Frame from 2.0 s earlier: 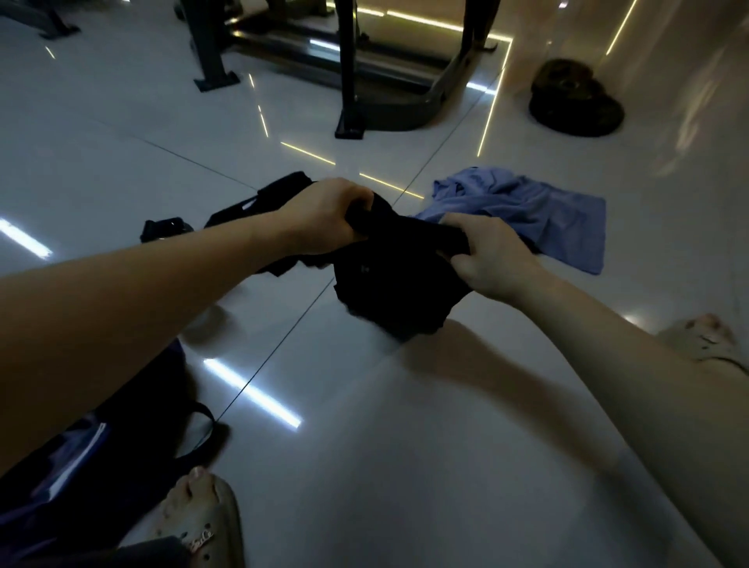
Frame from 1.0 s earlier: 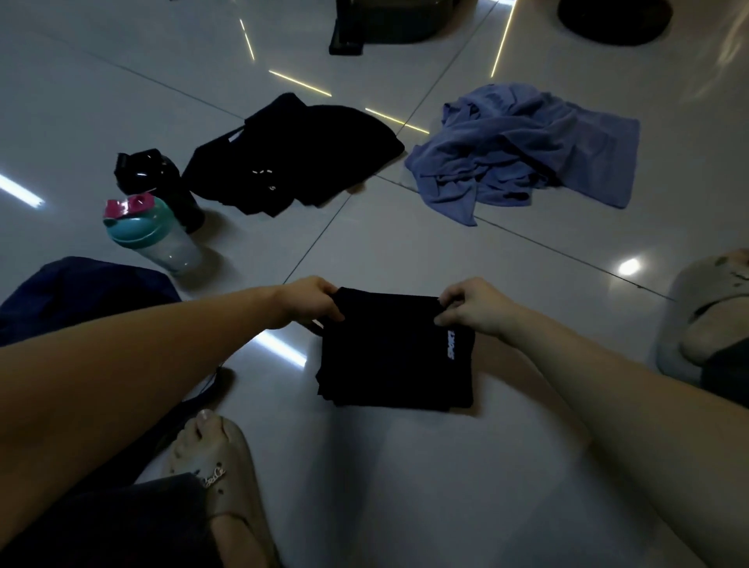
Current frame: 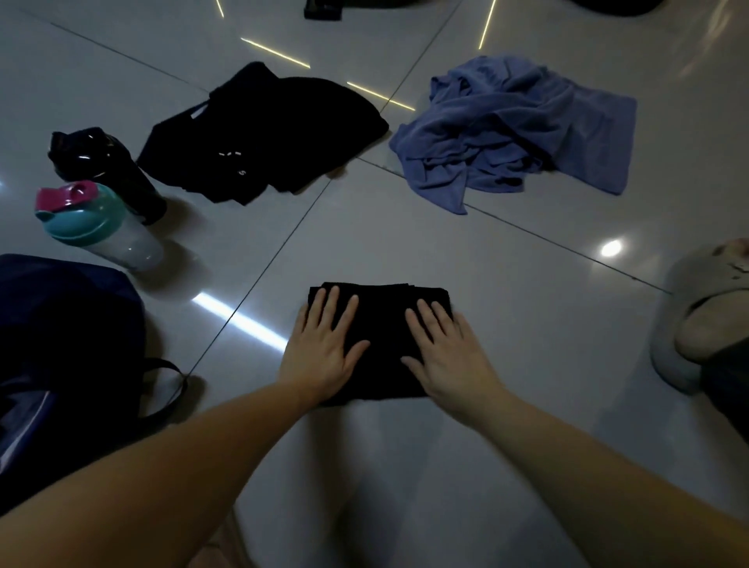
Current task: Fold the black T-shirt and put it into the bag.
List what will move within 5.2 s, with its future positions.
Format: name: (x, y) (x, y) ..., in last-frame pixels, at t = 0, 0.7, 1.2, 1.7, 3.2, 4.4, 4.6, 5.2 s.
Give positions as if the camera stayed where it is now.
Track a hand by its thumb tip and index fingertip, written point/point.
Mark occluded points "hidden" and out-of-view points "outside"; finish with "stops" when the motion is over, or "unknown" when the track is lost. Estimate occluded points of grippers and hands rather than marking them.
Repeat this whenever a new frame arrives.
black T-shirt with white lettering: (382, 340) (381, 343) (380, 339) (379, 320) (376, 356) (380, 303) (381, 300) (391, 302)
left hand: (363, 338)/(351, 298) (329, 324)/(300, 299) (350, 326)/(343, 313) (363, 289)/(363, 270) (343, 367)/(338, 354) (335, 292)/(331, 300) (334, 282)/(332, 293) (378, 301)/(367, 268)
right hand: (406, 354)/(415, 313) (440, 314)/(455, 294) (438, 331)/(450, 308) (400, 277)/(398, 269) (408, 389)/(412, 377) (419, 272)/(434, 281) (424, 272)/(434, 271) (424, 283)/(427, 276)

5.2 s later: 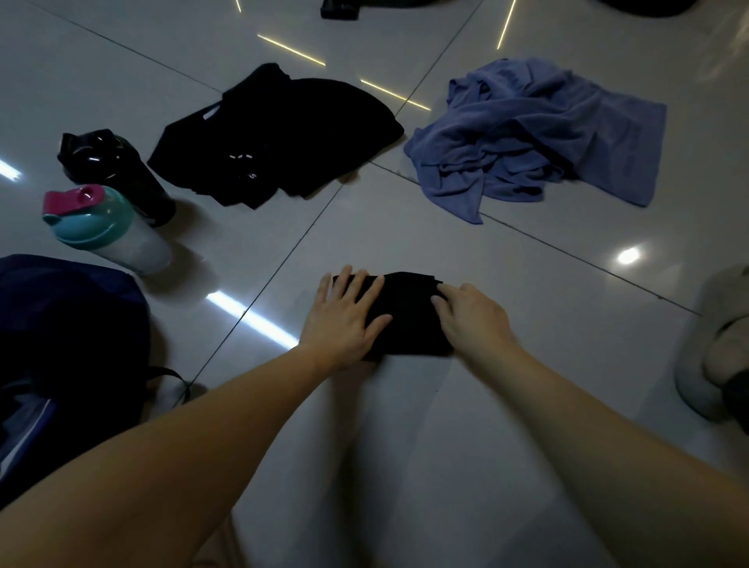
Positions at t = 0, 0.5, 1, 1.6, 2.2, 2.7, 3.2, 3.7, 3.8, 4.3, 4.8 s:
black T-shirt with white lettering: (400, 314) (387, 309) (385, 331) (393, 356) (354, 308) (81, 156) hidden outside outside outside outside
navy duffel bag: (68, 357) (68, 357) (68, 357) (68, 357) (68, 357) (68, 357) (68, 357) (68, 357) (68, 357) (68, 357) outside
left hand: (387, 313)/(377, 277) (376, 306)/(365, 272) (376, 332)/(349, 294) (368, 353)/(329, 341) (313, 300)/(298, 289) outside/(70, 68) unknown
right hand: (436, 295)/(439, 287) (396, 312)/(411, 274) (394, 337)/(417, 300) (396, 348)/(411, 309) (366, 317)/(365, 293) (37, 112)/(75, 61) unknown

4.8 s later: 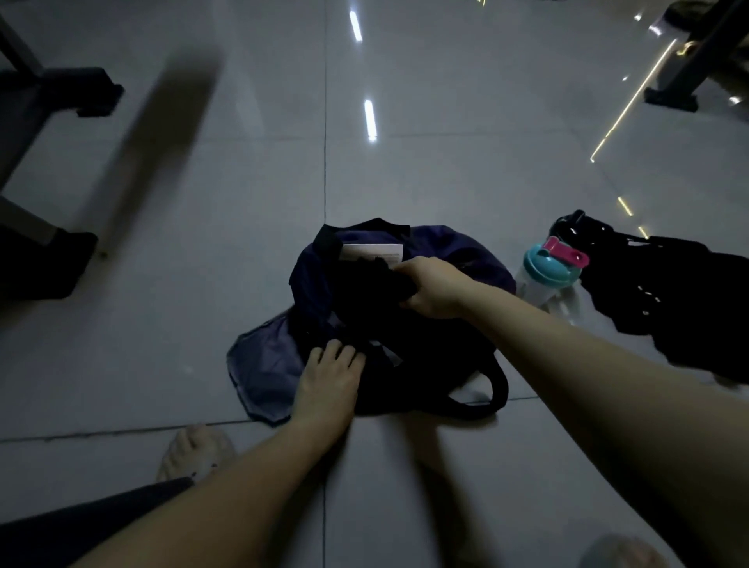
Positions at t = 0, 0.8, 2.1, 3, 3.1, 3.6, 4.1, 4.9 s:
black T-shirt with white lettering: (374, 293) (353, 324) (365, 314) (355, 316) (358, 314) (359, 320) (372, 323) (367, 326)
left hand: (348, 389)/(354, 363) (355, 406)/(350, 374) (339, 359)/(338, 328) (324, 353)/(300, 344) (327, 346)/(295, 327) (333, 346)/(303, 325) (367, 353)/(363, 324) (364, 410)/(376, 356)
right hand: (403, 301)/(391, 288) (373, 310)/(358, 303) (371, 363)/(354, 331) (362, 346)/(340, 336) (370, 342)/(349, 330) (367, 338)/(375, 313) (373, 366)/(382, 355) (404, 380)/(406, 383)

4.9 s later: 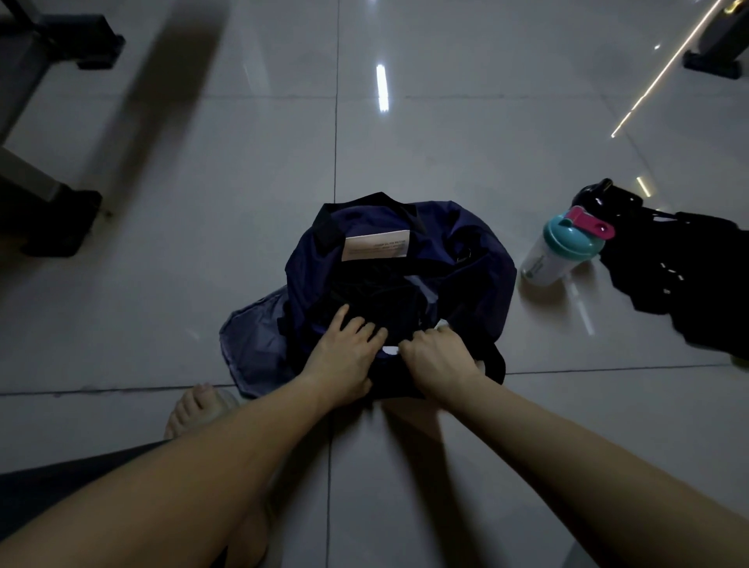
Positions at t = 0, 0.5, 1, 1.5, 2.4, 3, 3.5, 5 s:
navy duffel bag: (392, 295) (393, 295) (388, 296) (386, 296) (388, 298) (392, 300) (392, 305) (406, 313)
left hand: (371, 378)/(384, 325) (407, 391)/(397, 340) (404, 359)/(397, 331) (398, 337)/(392, 334) (397, 342)/(394, 333) (416, 369)/(404, 374) (353, 403)/(347, 362) (322, 337)/(302, 318)
right hand: (413, 350)/(414, 353) (439, 380)/(438, 372) (432, 388)/(418, 382) (432, 376)/(420, 375) (431, 382)/(419, 376) (442, 407)/(435, 393) (390, 420)/(398, 357) (347, 344)/(358, 347)

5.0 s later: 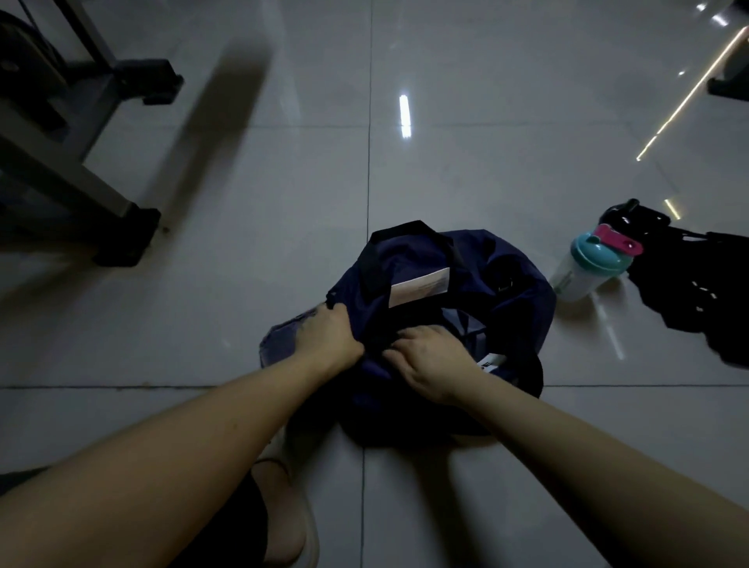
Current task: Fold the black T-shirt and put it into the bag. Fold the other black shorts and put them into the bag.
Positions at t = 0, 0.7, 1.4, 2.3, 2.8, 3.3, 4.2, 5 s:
navy duffel bag: (431, 328) (428, 321) (420, 276) (615, 319) stops
black shorts with white stripes: (730, 302) (730, 302) (730, 302) (730, 302) (730, 302) (748, 322) outside outside
left hand: (359, 341)/(341, 324) (341, 262)/(340, 270) (327, 173)/(334, 175) outside/(734, 238) outside (732, 350)/(741, 328) outside unknown
right hand: (385, 346)/(393, 352) (514, 306)/(535, 277) (582, 262)/(568, 289) outside outside outside outside unknown

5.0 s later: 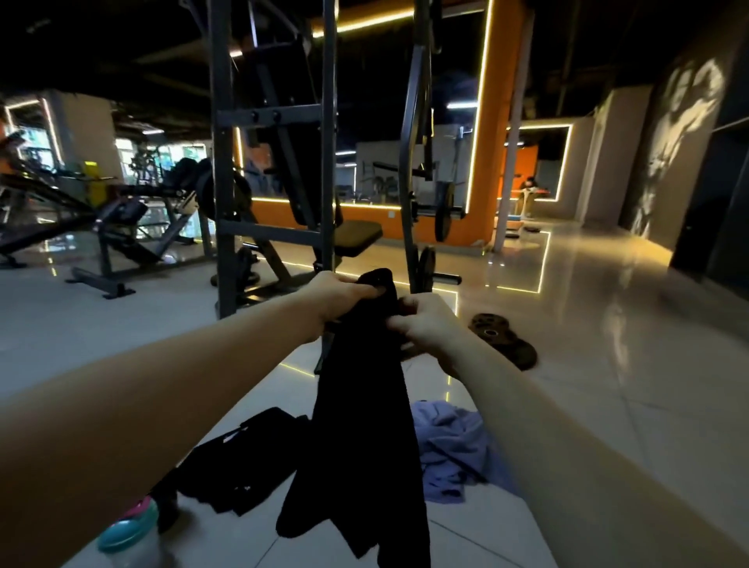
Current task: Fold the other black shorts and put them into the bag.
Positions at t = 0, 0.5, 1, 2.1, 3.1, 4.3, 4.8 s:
black shorts with white stripes: (360, 427) (365, 408) (354, 445) (298, 418) (306, 418) (307, 426) (310, 437)
left hand: (380, 293)/(375, 295) (320, 315)/(325, 308) (265, 333)/(261, 337) (222, 356)/(220, 352) (221, 348)/(221, 360) (217, 357)/(226, 350) (222, 352)/(231, 360)
right hand: (389, 322)/(381, 313) (435, 291)/(437, 284) (424, 310)/(426, 319) (328, 307)/(330, 319) (346, 350)/(347, 348) (383, 341)/(380, 344) (378, 338)/(388, 339)

